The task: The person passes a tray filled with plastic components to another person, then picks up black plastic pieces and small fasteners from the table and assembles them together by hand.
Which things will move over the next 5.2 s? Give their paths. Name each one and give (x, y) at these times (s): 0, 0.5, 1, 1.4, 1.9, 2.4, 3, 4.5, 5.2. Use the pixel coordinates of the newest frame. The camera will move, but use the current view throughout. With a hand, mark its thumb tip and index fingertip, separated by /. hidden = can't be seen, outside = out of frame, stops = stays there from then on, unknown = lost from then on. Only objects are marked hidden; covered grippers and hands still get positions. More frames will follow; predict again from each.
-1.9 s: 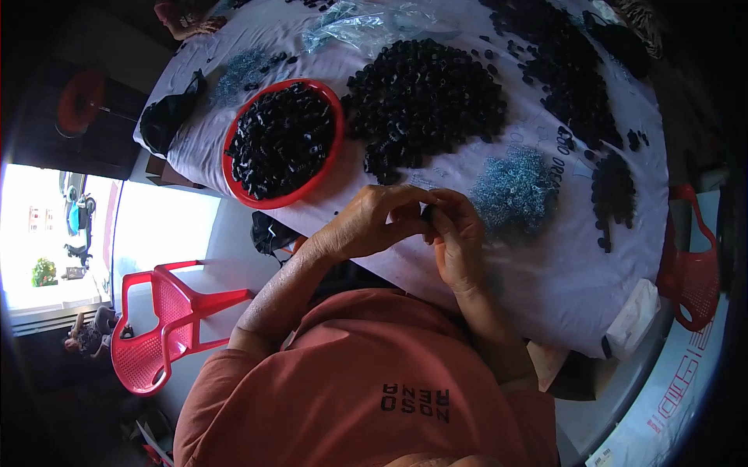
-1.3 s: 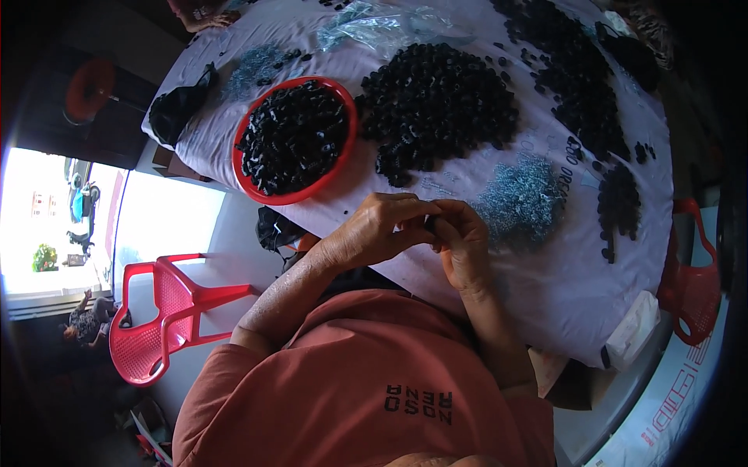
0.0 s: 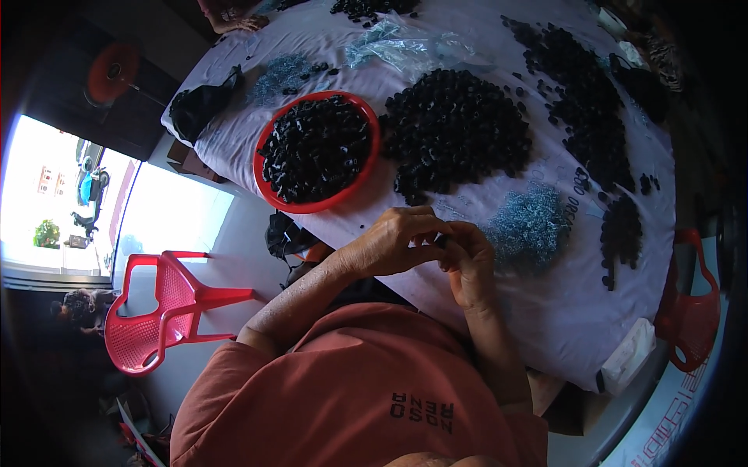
left hand: (440, 254)/(450, 232) (432, 255)/(438, 234) (430, 249)/(432, 225) (357, 166)/(346, 151) (352, 154)/(351, 136) (342, 149)/(343, 136) (291, 149)/(289, 138) (261, 165)/(265, 174) (261, 168)/(271, 183)
right hand: (447, 243)/(449, 225) (441, 243)/(437, 228) stops

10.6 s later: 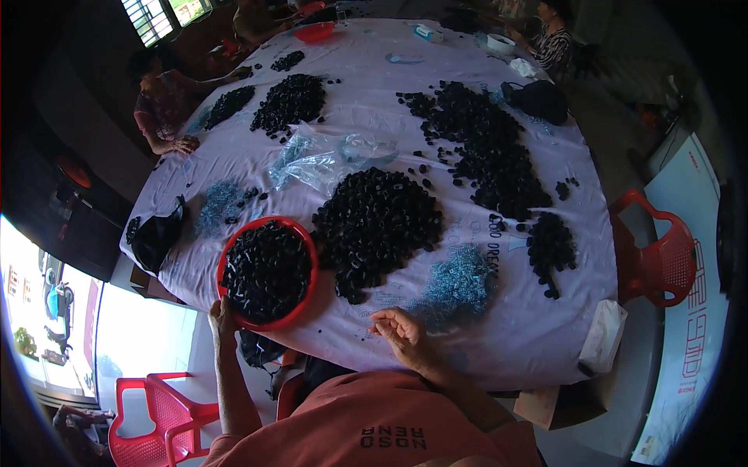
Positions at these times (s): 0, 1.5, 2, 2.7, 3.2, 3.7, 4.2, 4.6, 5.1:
left hand: (224, 295)/(231, 309) (225, 295)/(234, 308) (224, 294)/(233, 307) (224, 294)/(233, 306) (225, 293)/(235, 306) (225, 294)/(234, 306) (225, 292)/(234, 307) (226, 294)/(241, 301) (232, 291)/(251, 285)
right hand: (377, 328)/(373, 318) (378, 326)/(373, 319) (380, 324)/(375, 318) (385, 320)/(398, 287) (389, 319)/(416, 282) (381, 326)/(375, 317) (391, 319)/(381, 326) (384, 322)/(377, 321) (383, 324)/(376, 320)

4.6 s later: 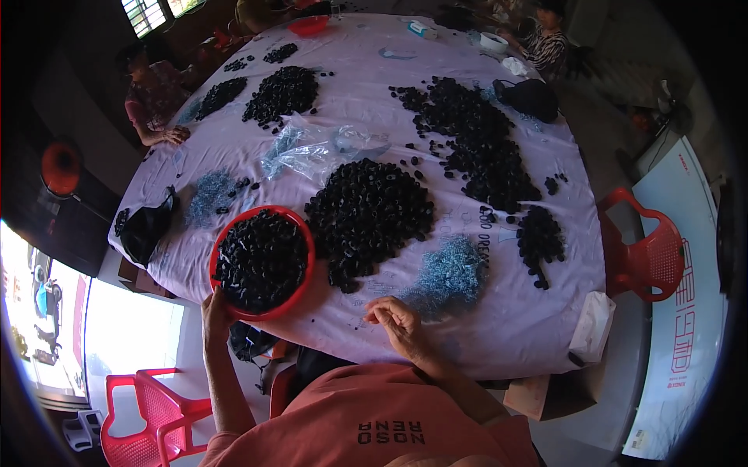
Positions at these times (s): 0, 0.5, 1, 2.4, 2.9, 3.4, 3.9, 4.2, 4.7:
red round plastic tray: (262, 262) (268, 260) (269, 260) (267, 260) (332, 246) (435, 262) (525, 311) (583, 334) (621, 400)
left hand: (216, 285)/(231, 292) (222, 282)/(242, 275) (226, 284)/(242, 276) (215, 287)/(230, 276) (252, 260)/(273, 254) (364, 236)/(380, 260) (491, 275)/(487, 305) (563, 273)/(548, 323) (419, 256)/(434, 300)
right hand: (377, 311)/(370, 310) (375, 313)/(369, 309) (376, 314)/(370, 310) (408, 394)/(400, 385) (436, 410)/(434, 407) (572, 375)/(567, 360) (588, 355)/(565, 326) (614, 385)/(606, 361) (615, 445)/(623, 427)

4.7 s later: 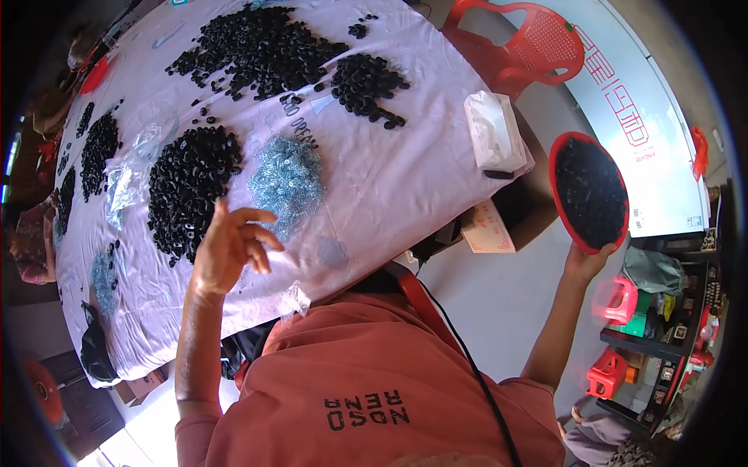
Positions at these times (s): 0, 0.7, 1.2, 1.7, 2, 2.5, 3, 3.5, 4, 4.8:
red round plastic tray: (589, 193) (540, 204) (537, 209) (541, 208) (542, 207) (549, 208) (574, 190) (538, 120) (294, 183) (151, 297)
small clear plastic wrapper: (294, 300) (294, 303) (296, 303) hidden hidden hidden hidden (280, 275) stops
left hand: (213, 197)/(271, 220) (300, 307)/(305, 293) (299, 298)/(304, 290) (291, 294)/(297, 291) (290, 293)/(297, 290) (287, 293)/(295, 289) (275, 277)/(279, 273) (254, 242)/(259, 240) (243, 241)/(251, 231) (158, 344)/(163, 341)
right hand: (617, 245)/(612, 220) (563, 223)/(552, 212) (556, 219)/(548, 217) (563, 223)/(552, 216) (564, 226)/(553, 212) (569, 236)/(558, 219) (589, 232)/(580, 214) (590, 165)/(578, 146) (383, 150)/(354, 145) (465, 318)/(465, 322)

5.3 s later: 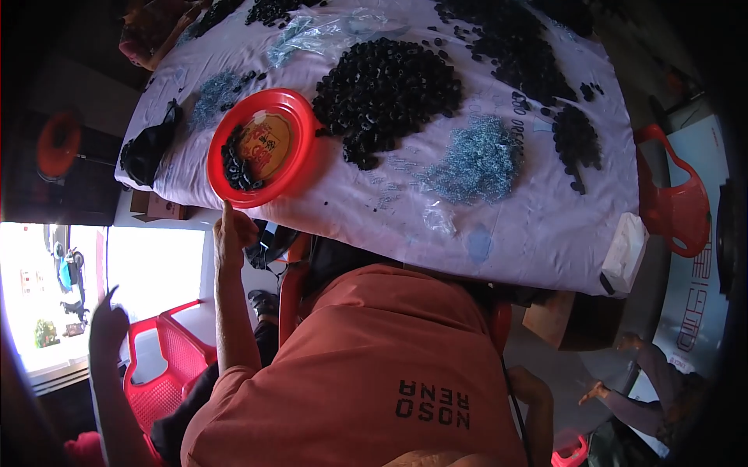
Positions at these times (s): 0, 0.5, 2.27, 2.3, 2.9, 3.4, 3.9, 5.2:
small clear plastic wrapper: (439, 218) (475, 272) (301, 193) (301, 191) (257, 134) hidden hidden hidden
left hand: (224, 202)/(247, 219) (459, 278)/(485, 270) (301, 216)/(300, 201) (303, 216)/(301, 199) (292, 207)/(269, 188) (319, 226)/(320, 218) (355, 227)/(359, 224) (394, 239)/(397, 239)
right hand: (497, 384)/(491, 386) (496, 370)/(494, 381) (309, 166)/(298, 159) (306, 165)/(296, 158) (292, 166)/(284, 159) (361, 194)/(348, 183) (514, 385)/(510, 388) (622, 447)/(636, 444)

